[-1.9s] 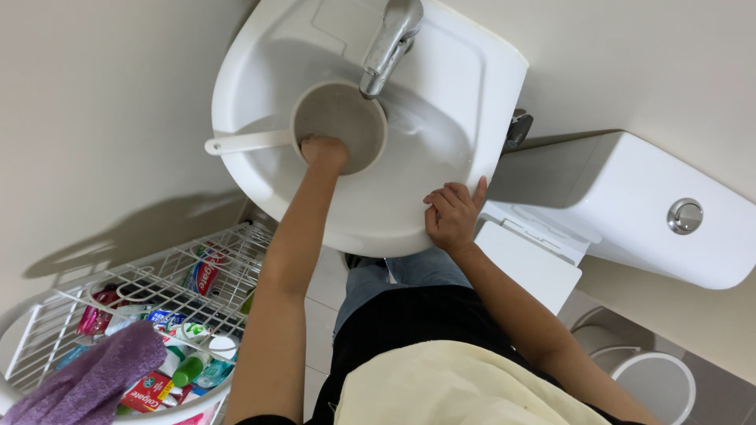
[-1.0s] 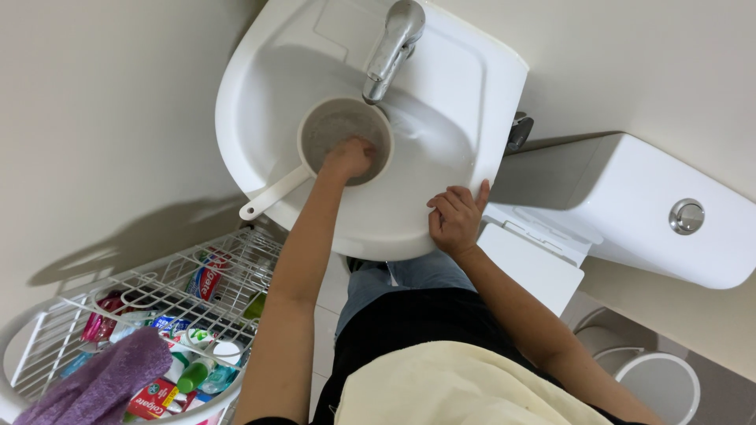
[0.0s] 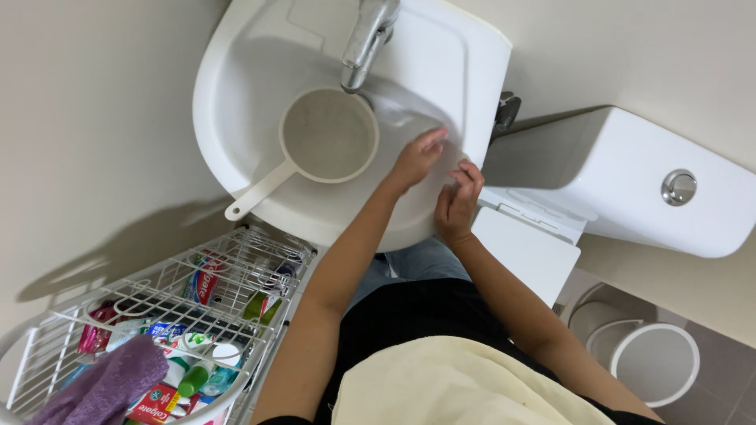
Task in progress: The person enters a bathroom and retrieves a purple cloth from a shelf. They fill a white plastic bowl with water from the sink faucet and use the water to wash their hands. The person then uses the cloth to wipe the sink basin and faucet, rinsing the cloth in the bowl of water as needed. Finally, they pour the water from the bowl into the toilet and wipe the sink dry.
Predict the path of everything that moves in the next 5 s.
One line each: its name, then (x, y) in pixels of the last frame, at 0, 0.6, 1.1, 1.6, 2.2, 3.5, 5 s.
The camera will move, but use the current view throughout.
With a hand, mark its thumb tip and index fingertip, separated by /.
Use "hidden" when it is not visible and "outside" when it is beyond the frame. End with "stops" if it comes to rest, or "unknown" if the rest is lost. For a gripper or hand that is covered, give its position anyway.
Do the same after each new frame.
left hand: (441, 148)/(445, 130) (422, 190)/(428, 168) (365, 215)/(355, 211) (368, 209)/(359, 222) (364, 207)/(357, 220) (339, 208)/(334, 211) (361, 205)/(353, 209)
right hand: (448, 186)/(448, 174) (425, 178)/(419, 179) (389, 155)/(391, 126) (402, 194)/(404, 179) (346, 122)/(355, 135) (391, 194)/(400, 181) (385, 228)/(390, 214)

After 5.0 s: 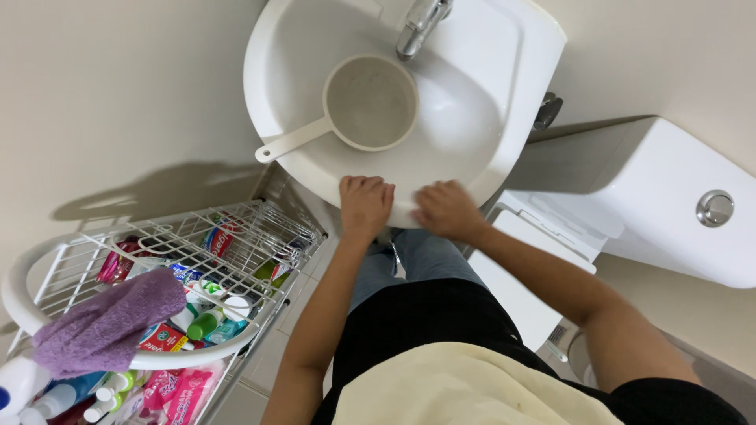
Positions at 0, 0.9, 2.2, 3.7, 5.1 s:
left hand: (395, 184)/(385, 189) (400, 184)/(392, 192) (394, 188)/(393, 190) (390, 193)/(387, 196) (456, 209)/(446, 189)
right hand: (414, 212)/(420, 200) (383, 91)/(383, 100) (458, 88)/(479, 40) (498, 80)/(526, 53) (453, 100)/(467, 56)

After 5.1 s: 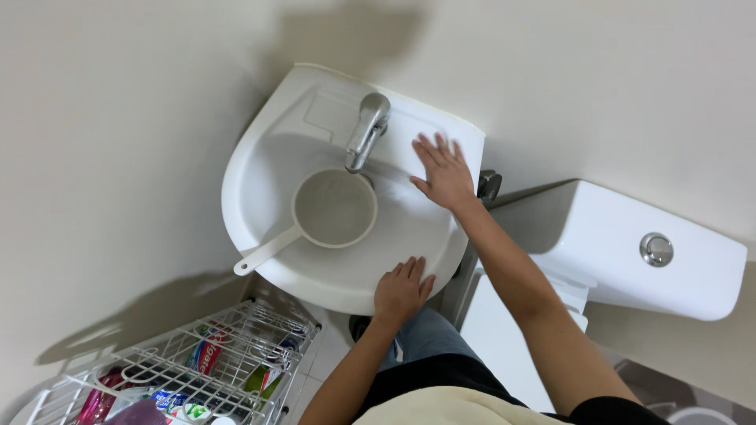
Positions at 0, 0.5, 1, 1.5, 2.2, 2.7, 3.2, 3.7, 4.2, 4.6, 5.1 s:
left hand: (434, 278)/(421, 258) (367, 263)/(361, 276) (361, 257)/(359, 269) (333, 234)/(347, 236) (336, 160)/(332, 147) (346, 168)/(344, 153) (344, 220)/(342, 209) (348, 222)/(352, 213) (387, 167)/(381, 144) (386, 183)/(380, 163) (342, 214)/(337, 198)
right hand: (410, 181)/(413, 144) (417, 182)/(424, 151) (335, 218)/(343, 222) (327, 160)/(332, 183) (335, 114)/(341, 126) (354, 182)/(346, 164) (356, 209)/(358, 212) (368, 195)/(370, 211) (399, 105)/(389, 97) (386, 178)/(387, 158) (363, 213)/(357, 212)

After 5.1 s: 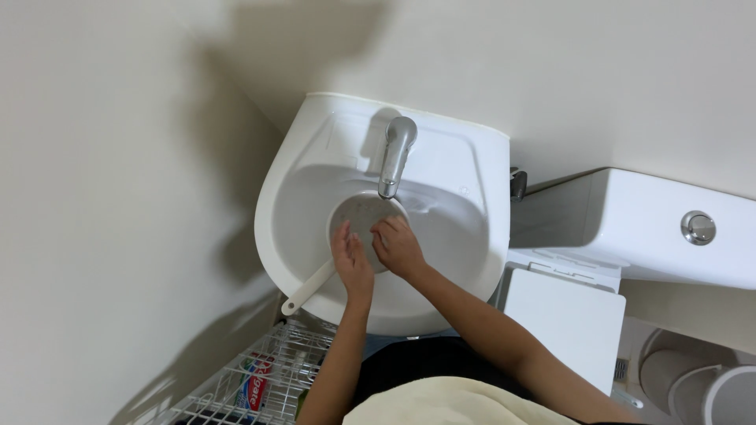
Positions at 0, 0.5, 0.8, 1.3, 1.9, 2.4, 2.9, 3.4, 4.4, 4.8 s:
left hand: (355, 237)/(348, 221) (367, 245)/(368, 233) (398, 244)/(401, 233) (410, 252)/(414, 242) (415, 256)/(422, 248) (422, 262)/(428, 256) (431, 286)/(425, 277) (413, 288)/(402, 280) (404, 286)/(395, 293) (442, 302)/(444, 281)
right hand: (376, 231)/(370, 232) (393, 199)/(396, 211) (409, 191)/(413, 156) (444, 200)/(442, 171) (451, 187)/(467, 163) (442, 187)/(453, 160) (437, 211)/(424, 180) (414, 294)/(414, 288) (443, 276)/(441, 272) (465, 222)/(479, 196)

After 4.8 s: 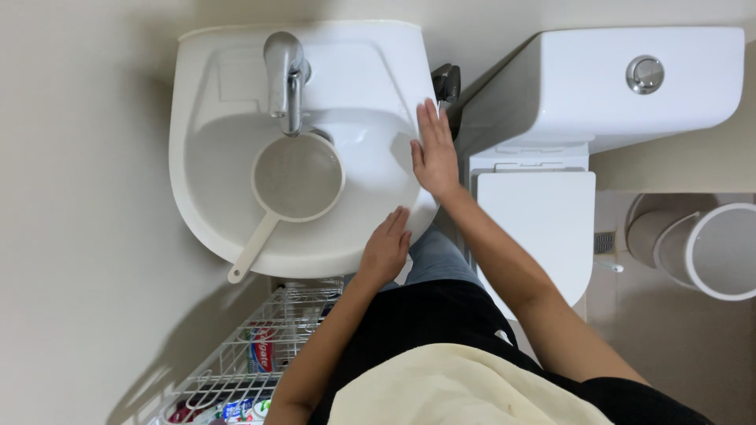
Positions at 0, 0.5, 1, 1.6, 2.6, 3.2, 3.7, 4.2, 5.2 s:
left hand: (407, 232)/(406, 209) (406, 217)/(409, 208) (399, 196)/(404, 182) (386, 197)/(388, 184) (356, 248)/(362, 257) (285, 291)/(272, 278) (267, 298)/(252, 289) (299, 277)/(281, 264) (388, 228)/(377, 217)
right hand: (414, 140)/(419, 107) (393, 129)/(409, 70) (399, 119)/(415, 115) (392, 145)/(400, 109) (342, 227)/(359, 219) (264, 210)/(276, 221) (298, 281)/(270, 288) (330, 254)/(306, 261) (400, 178)/(396, 154)

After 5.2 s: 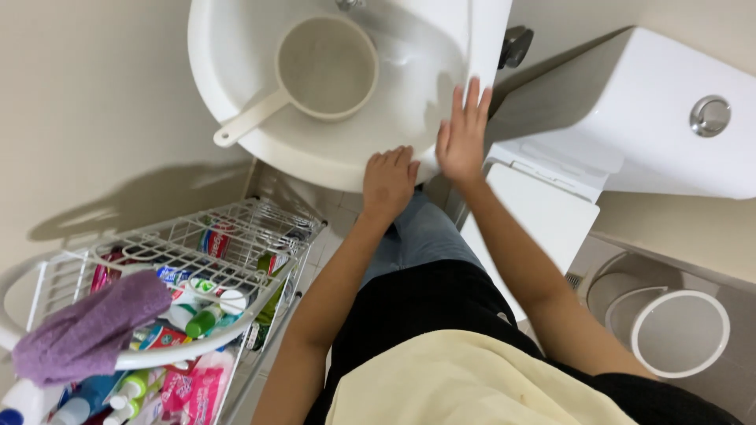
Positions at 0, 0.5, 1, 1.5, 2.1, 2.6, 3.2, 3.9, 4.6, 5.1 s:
white plastic water dipper with handle: (326, 67) (326, 67) (326, 67) (292, 73) (447, 71) (640, 69) (672, 65) (698, 63) stops
left hand: (416, 163)/(409, 150) (424, 157)/(426, 148) (305, 141)/(293, 115) (278, 133)/(291, 137) (359, 140)/(372, 152) (504, 116)/(518, 123) (544, 97)/(561, 92) (524, 133)/(537, 125) (406, 135)/(408, 155) (348, 166)/(341, 154)
right hand: (447, 120)/(458, 87) (434, 107)/(447, 55) (357, 143)/(341, 110) (331, 126)/(336, 132) (433, 160)/(425, 167) (574, 145)/(567, 146) (563, 143)/(563, 139) (574, 95)/(566, 111) (402, 144)/(403, 162) (347, 163)/(343, 145)

